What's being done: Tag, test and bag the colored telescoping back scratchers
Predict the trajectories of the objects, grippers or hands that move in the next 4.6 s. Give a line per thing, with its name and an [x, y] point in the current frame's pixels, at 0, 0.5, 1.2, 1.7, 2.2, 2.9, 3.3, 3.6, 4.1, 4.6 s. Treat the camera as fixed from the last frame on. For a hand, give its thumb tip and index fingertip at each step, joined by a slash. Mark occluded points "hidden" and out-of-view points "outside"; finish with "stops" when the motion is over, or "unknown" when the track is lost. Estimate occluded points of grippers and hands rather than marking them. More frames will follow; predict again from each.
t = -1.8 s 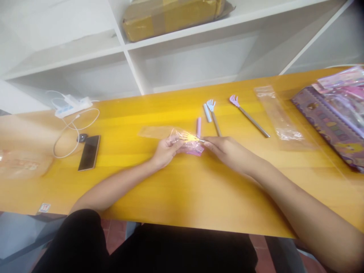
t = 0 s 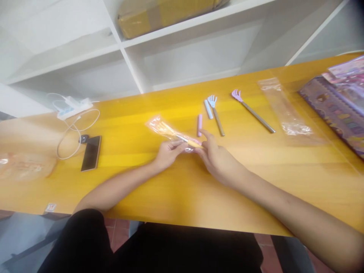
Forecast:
yellow back scratcher: [181, 137] [177, 135] [180, 137] [178, 136] [177, 134] [177, 133] [179, 129] stops
clear plastic bag: [173, 134] [164, 127] [181, 141] [178, 137] [176, 135] [177, 134] [176, 125] [175, 126] [177, 122] [177, 126]
left hand: [187, 145]/[191, 146] [179, 135]/[182, 132] [199, 166]/[205, 168] [195, 160]/[200, 166] [192, 153]/[196, 159] [186, 138]/[193, 141] [188, 144]/[197, 148] [189, 145]/[197, 150] [196, 158]/[198, 152] [197, 153]/[202, 151]
right hand: [197, 148]/[198, 131] [198, 153]/[192, 146] [195, 154]/[195, 155] [190, 165]/[185, 146] [190, 166]/[184, 149] [198, 159]/[187, 158] [194, 156]/[193, 156] [195, 152]/[194, 150] [195, 152]/[193, 146] [192, 151]/[201, 145]

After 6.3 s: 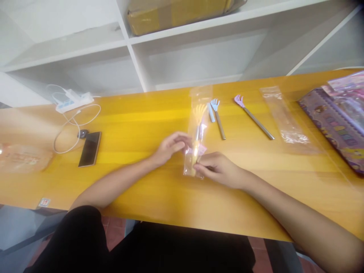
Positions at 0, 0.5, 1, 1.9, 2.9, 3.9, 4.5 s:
yellow back scratcher: [197, 140] [178, 168] [178, 172] [180, 197] [182, 195] [182, 194] [186, 192]
clear plastic bag: [197, 133] [181, 162] [180, 168] [183, 193] [183, 191] [184, 191] [187, 190]
left hand: [185, 143]/[189, 141] [178, 130]/[174, 120] [179, 137]/[181, 127] [186, 139]/[185, 142] [187, 138]/[181, 137] [186, 138]/[182, 137] [194, 151]/[191, 143]
right hand: [195, 168]/[205, 179] [189, 174]/[196, 178] [198, 150]/[205, 148] [201, 157]/[199, 157] [201, 146]/[198, 144] [199, 152]/[191, 149] [205, 142]/[204, 143]

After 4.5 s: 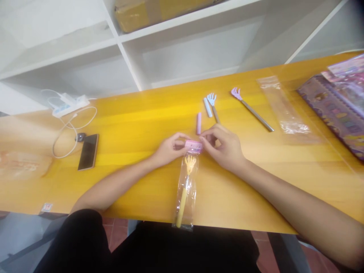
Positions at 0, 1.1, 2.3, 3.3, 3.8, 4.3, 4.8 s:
yellow back scratcher: [185, 190] [181, 191] [186, 192] [182, 178] [238, 159] outside outside
clear plastic bag: [187, 188] [183, 189] [188, 191] [185, 177] [239, 155] outside outside
pink header tag: [193, 146] [191, 146] [192, 148] [176, 131] [232, 102] [347, 65] [352, 64]
left hand: [191, 148]/[189, 140] [192, 152]/[190, 137] [190, 151]/[188, 143] [175, 133]/[170, 130] [173, 131]/[173, 131] [177, 137]/[177, 135] [177, 139]/[178, 136]
right hand: [202, 139]/[201, 140] [192, 147]/[202, 144] [191, 155]/[193, 146] [187, 168]/[191, 152] [236, 157]/[235, 154] outside outside

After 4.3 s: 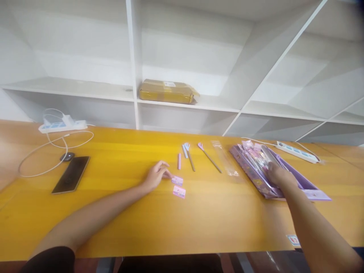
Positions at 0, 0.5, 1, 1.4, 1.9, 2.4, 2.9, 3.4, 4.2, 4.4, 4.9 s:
purple-claw telescoping back scratcher: [209, 157] [209, 157] [209, 157] [203, 155] [182, 168] [187, 168] [194, 161] [204, 158] [209, 156] stops
purple handle grip: [179, 161] [179, 161] [179, 161] [179, 161] [179, 161] [183, 162] [178, 164] [169, 167] [168, 170] [168, 169] [167, 179]
left hand: [168, 167]/[167, 167] [167, 169]/[168, 168] [167, 173]/[169, 172] [167, 173]/[169, 173] [169, 172]/[170, 173] [171, 172]/[170, 175] [174, 167]/[179, 176] [173, 164]/[166, 175] [177, 175]/[173, 175] [176, 171]/[172, 174] [178, 181]/[162, 182]
right hand: [265, 166]/[267, 166] [268, 166]/[270, 164] [252, 152]/[247, 151] [206, 158]/[206, 158] [178, 170]/[177, 165] [183, 171]/[182, 163] [182, 166]/[183, 167] [194, 154]/[193, 161] [199, 153]/[197, 156] [199, 153]/[197, 156] [201, 152]/[196, 162]

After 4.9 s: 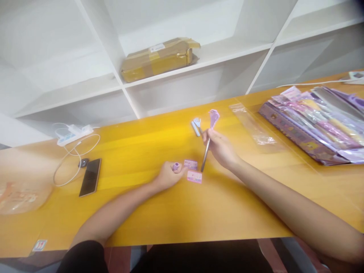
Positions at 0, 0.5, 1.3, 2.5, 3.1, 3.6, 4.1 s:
purple-claw telescoping back scratcher: [208, 142] [209, 140] [206, 144] [203, 135] [200, 136] [193, 144] [182, 150]
purple handle grip: [176, 167] [178, 169] [168, 156] [172, 153] [170, 152] [172, 155] [172, 157]
left hand: [189, 168]/[171, 172] [190, 172]/[173, 174] [169, 156]/[170, 162] [176, 153]/[180, 149] [174, 153]/[177, 148] [175, 156]/[180, 151] [177, 159]/[182, 154]
right hand: [208, 129]/[205, 142] [212, 129]/[206, 136] [208, 143]/[203, 146] [219, 122]/[220, 125] [216, 126]/[216, 127] [207, 135]/[206, 137] [196, 143]/[195, 146]

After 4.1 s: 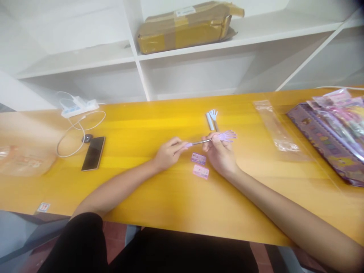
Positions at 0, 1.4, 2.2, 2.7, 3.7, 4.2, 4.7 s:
purple-claw telescoping back scratcher: [208, 140] [199, 140] [199, 143] [234, 137] [212, 143] [218, 149] [217, 147]
purple handle grip: [184, 146] [182, 146] [180, 144] [130, 141] [129, 141] [134, 146] [132, 144]
left hand: [186, 149]/[192, 144] [184, 147]/[186, 141] [180, 145]/[180, 145] [130, 142]/[132, 140] [131, 143]/[132, 140] [131, 146]/[133, 147] [127, 145]/[129, 147]
right hand: [213, 136]/[208, 139] [204, 141]/[205, 131] [205, 143]/[200, 144] [329, 133]/[326, 136] [291, 146]/[287, 143] [289, 149]/[303, 157] [289, 146]/[302, 154]

